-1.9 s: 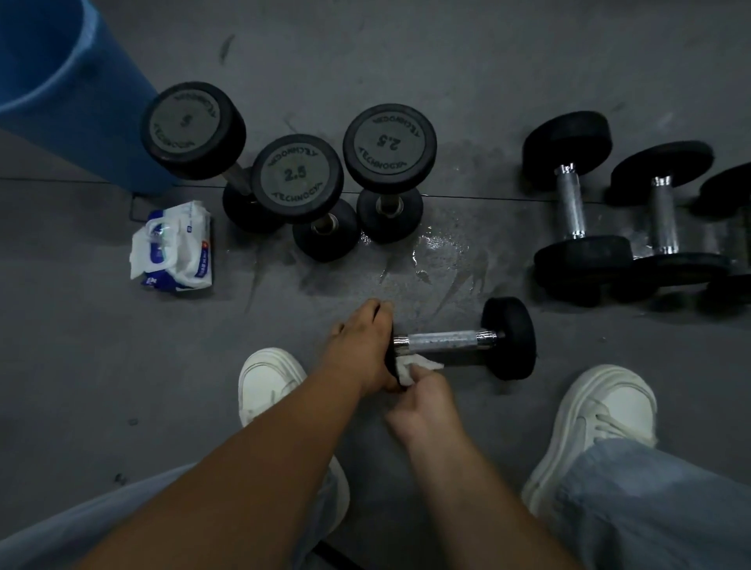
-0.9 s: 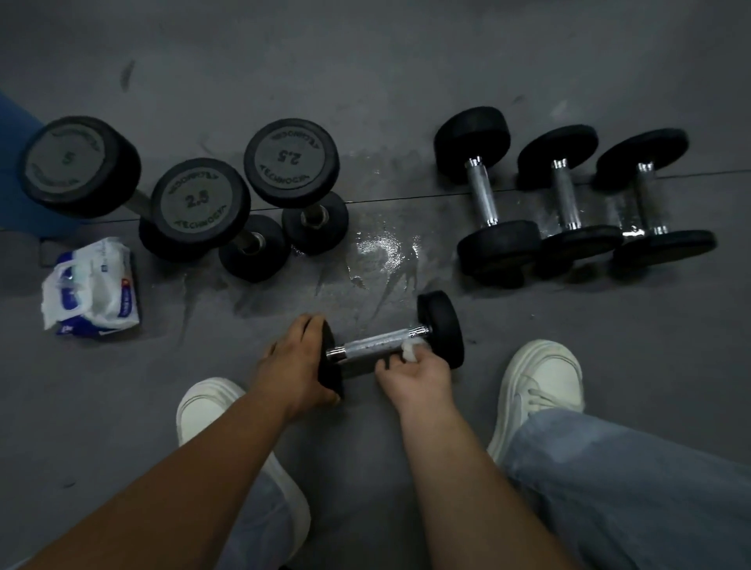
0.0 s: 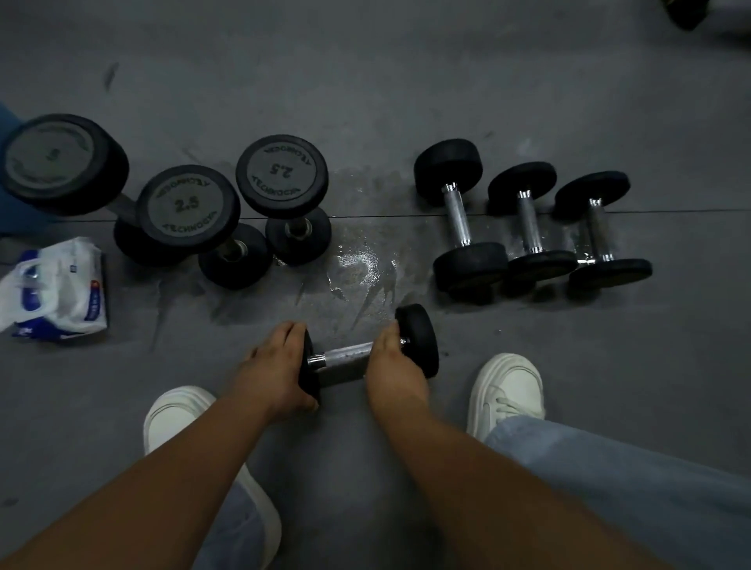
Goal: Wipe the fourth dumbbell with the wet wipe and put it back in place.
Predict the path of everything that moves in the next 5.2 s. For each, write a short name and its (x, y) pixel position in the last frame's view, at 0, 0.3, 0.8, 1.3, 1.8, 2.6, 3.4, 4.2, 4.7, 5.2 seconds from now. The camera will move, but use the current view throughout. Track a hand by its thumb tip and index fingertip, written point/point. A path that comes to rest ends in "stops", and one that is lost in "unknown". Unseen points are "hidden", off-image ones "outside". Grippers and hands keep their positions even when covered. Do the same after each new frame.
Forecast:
white wet wipe: hidden hidden (389, 327) (390, 338) (391, 349) (389, 368) (398, 335) (385, 370) (392, 346) (398, 333)
right hand: (391, 365)/(392, 325) (389, 337)/(378, 319) (390, 370)/(382, 324) (387, 366)/(385, 355) (394, 347)/(390, 345) (397, 361)/(394, 361) (387, 320)/(376, 334) (378, 367)/(383, 360) (380, 346)/(376, 343) (385, 323)/(374, 338)

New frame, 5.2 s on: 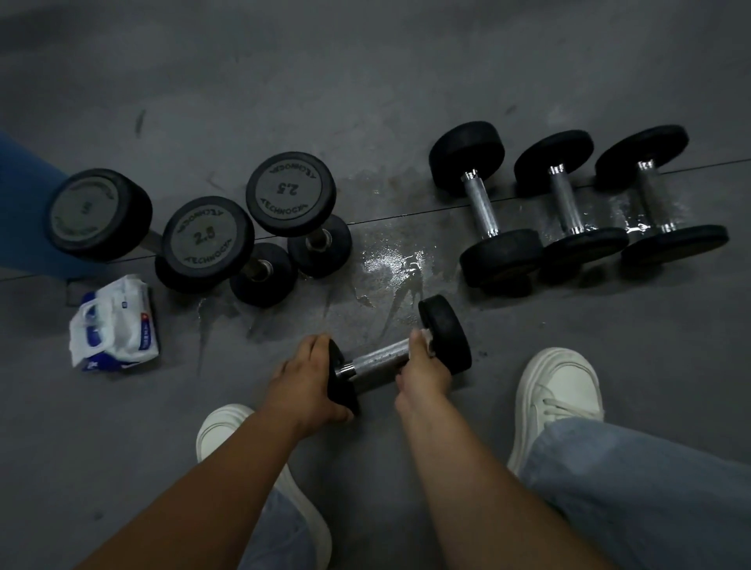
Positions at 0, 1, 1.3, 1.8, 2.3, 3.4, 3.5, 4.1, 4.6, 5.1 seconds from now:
white wet wipe: (427, 337) (431, 346) (431, 348) (426, 359) (393, 334) hidden hidden hidden hidden (415, 358)
right hand: (413, 328)/(403, 344) (417, 333)/(403, 345) (425, 337)/(409, 345) (414, 355)/(404, 353) (392, 344)/(382, 328) (430, 366)/(426, 355) (432, 357)/(436, 344) (401, 351)/(399, 345) (409, 373)/(404, 366) (411, 363)/(421, 357)

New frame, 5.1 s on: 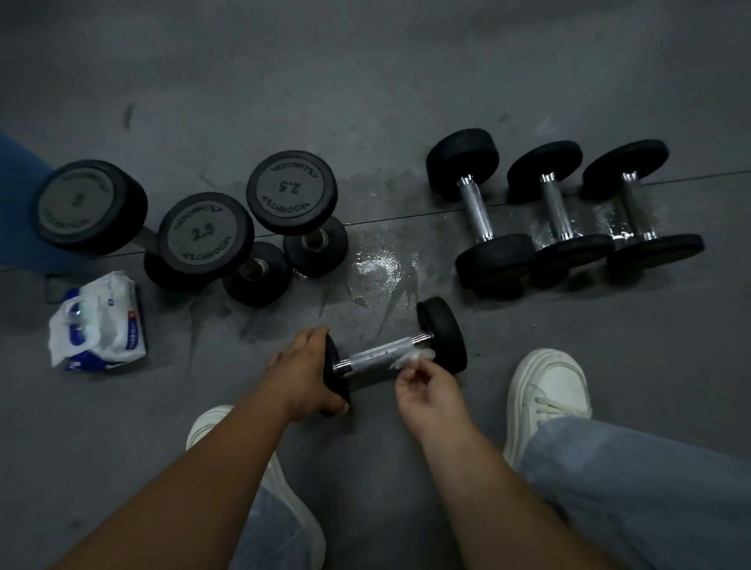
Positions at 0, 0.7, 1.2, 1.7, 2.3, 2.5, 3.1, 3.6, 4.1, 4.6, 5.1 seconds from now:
black dumbbell with chrome handle: (383, 354) (382, 354) (380, 354) (382, 355) (379, 349) (378, 345) (380, 349) (381, 347) (382, 342) (380, 334) (378, 331)
white wet wipe: (413, 358) (407, 353) (406, 360) (407, 359) (368, 344) (385, 324) (384, 340) (378, 331) (372, 323) (368, 318) (356, 335)
left hand: (346, 412)/(324, 322) (346, 412)/(324, 324) (346, 414)/(324, 326) (346, 413)/(324, 324) (341, 403)/(321, 317) (341, 399)/(322, 315) (346, 398)/(308, 324) (343, 374)/(320, 311) (346, 399)/(317, 318) (341, 384)/(319, 309) (342, 385)/(320, 308)
right hand: (408, 364)/(419, 357) (408, 326)/(395, 338) (405, 333)/(398, 332) (415, 332)/(403, 336) (371, 350)/(359, 343) (390, 366)/(387, 340) (376, 366)/(362, 356) (383, 354)/(374, 345) (392, 346)/(373, 327) (379, 334)/(373, 333) (372, 345)/(365, 341)

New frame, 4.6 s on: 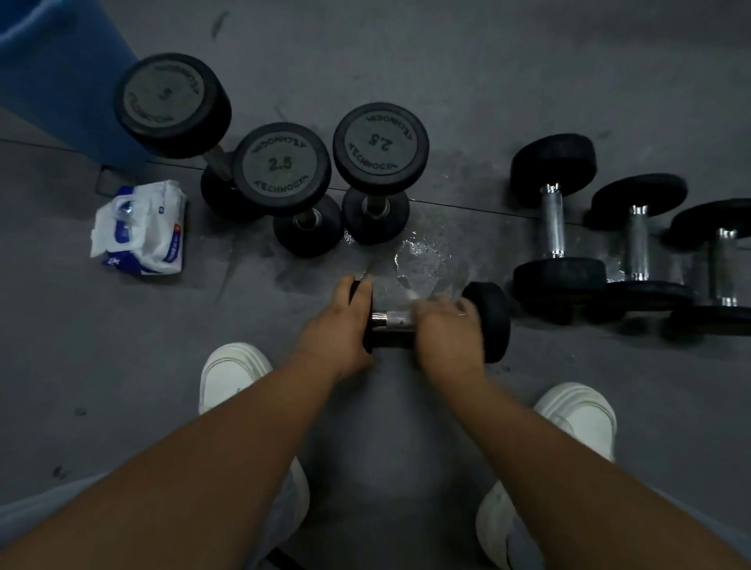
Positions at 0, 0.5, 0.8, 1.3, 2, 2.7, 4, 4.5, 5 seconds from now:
black dumbbell with chrome handle: (422, 320) (421, 316) (422, 314) (425, 339) (424, 325) (428, 321) (425, 321) (425, 318) (426, 331)
white wet wipe: (414, 300) (397, 313) hidden hidden hidden (394, 312) (406, 322) (405, 315) (418, 324)
left hand: (369, 358)/(367, 277) (370, 358)/(368, 275) (371, 350)/(367, 268) (378, 371)/(370, 285) (375, 366)/(365, 287) (373, 356)/(366, 282) (372, 356)/(367, 278) (374, 355)/(367, 277) (379, 342)/(379, 270)
right hand: (423, 320)/(414, 316) (412, 328)/(404, 322) (428, 318)/(418, 303) (427, 345)/(433, 338) (415, 315)/(411, 312) (404, 329)/(394, 323) (422, 322)/(424, 317) (410, 309)/(407, 304) (430, 342)/(418, 326)

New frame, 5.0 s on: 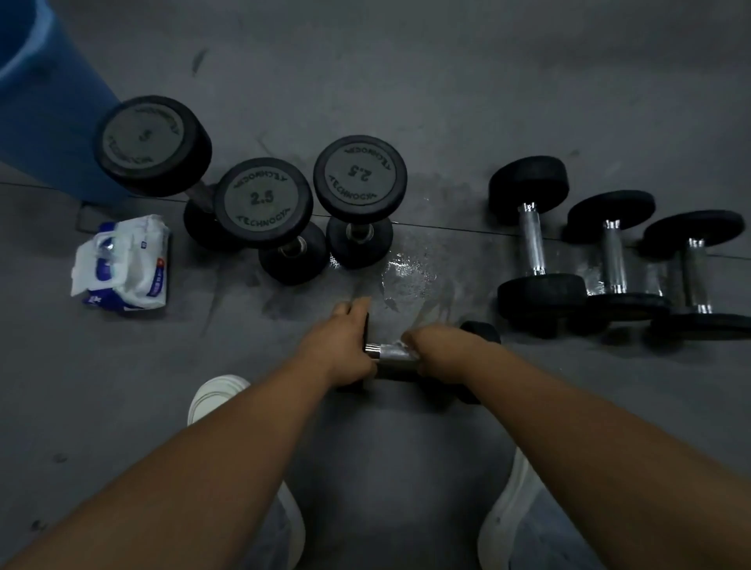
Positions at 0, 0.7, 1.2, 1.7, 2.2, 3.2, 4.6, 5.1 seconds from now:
black dumbbell with chrome handle: (415, 354) (420, 351) (418, 355) (418, 352) (418, 354) (421, 335) (421, 352) (420, 353)
white wet wipe: (407, 347) hidden hidden hidden hidden (412, 317) (409, 350) hidden
left hand: (369, 368)/(365, 295) (367, 358)/(378, 296) (371, 364)/(374, 302) (372, 355)/(377, 296) (370, 393)/(364, 307) (366, 362)/(366, 280) (381, 344)/(366, 287) (365, 376)/(368, 295)
right hand: (420, 364)/(407, 349) (443, 347)/(435, 335) (419, 351)/(411, 348) (427, 348)/(416, 343) (422, 360)/(412, 342) (422, 330)/(417, 325) (404, 356)/(411, 345) (419, 340)/(413, 333)

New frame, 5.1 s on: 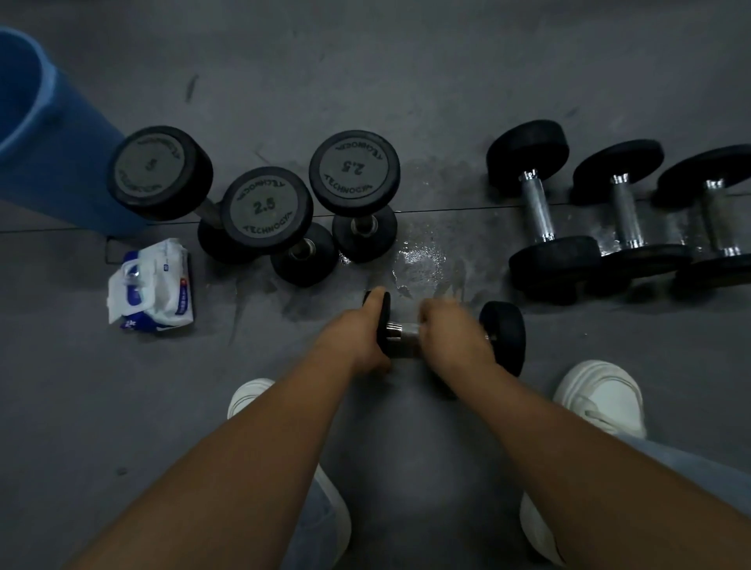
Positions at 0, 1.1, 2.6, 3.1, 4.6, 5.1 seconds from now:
left hand: (386, 364)/(379, 286) (392, 358)/(380, 303) (389, 364)/(374, 288) (392, 360)/(375, 286) (390, 348)/(374, 283) (385, 354)/(386, 282)
right hand: (434, 322)/(428, 316) (430, 341)/(425, 323) (422, 324)/(417, 322) (436, 324)/(431, 313) (412, 356)/(427, 334) (441, 324)/(431, 317)

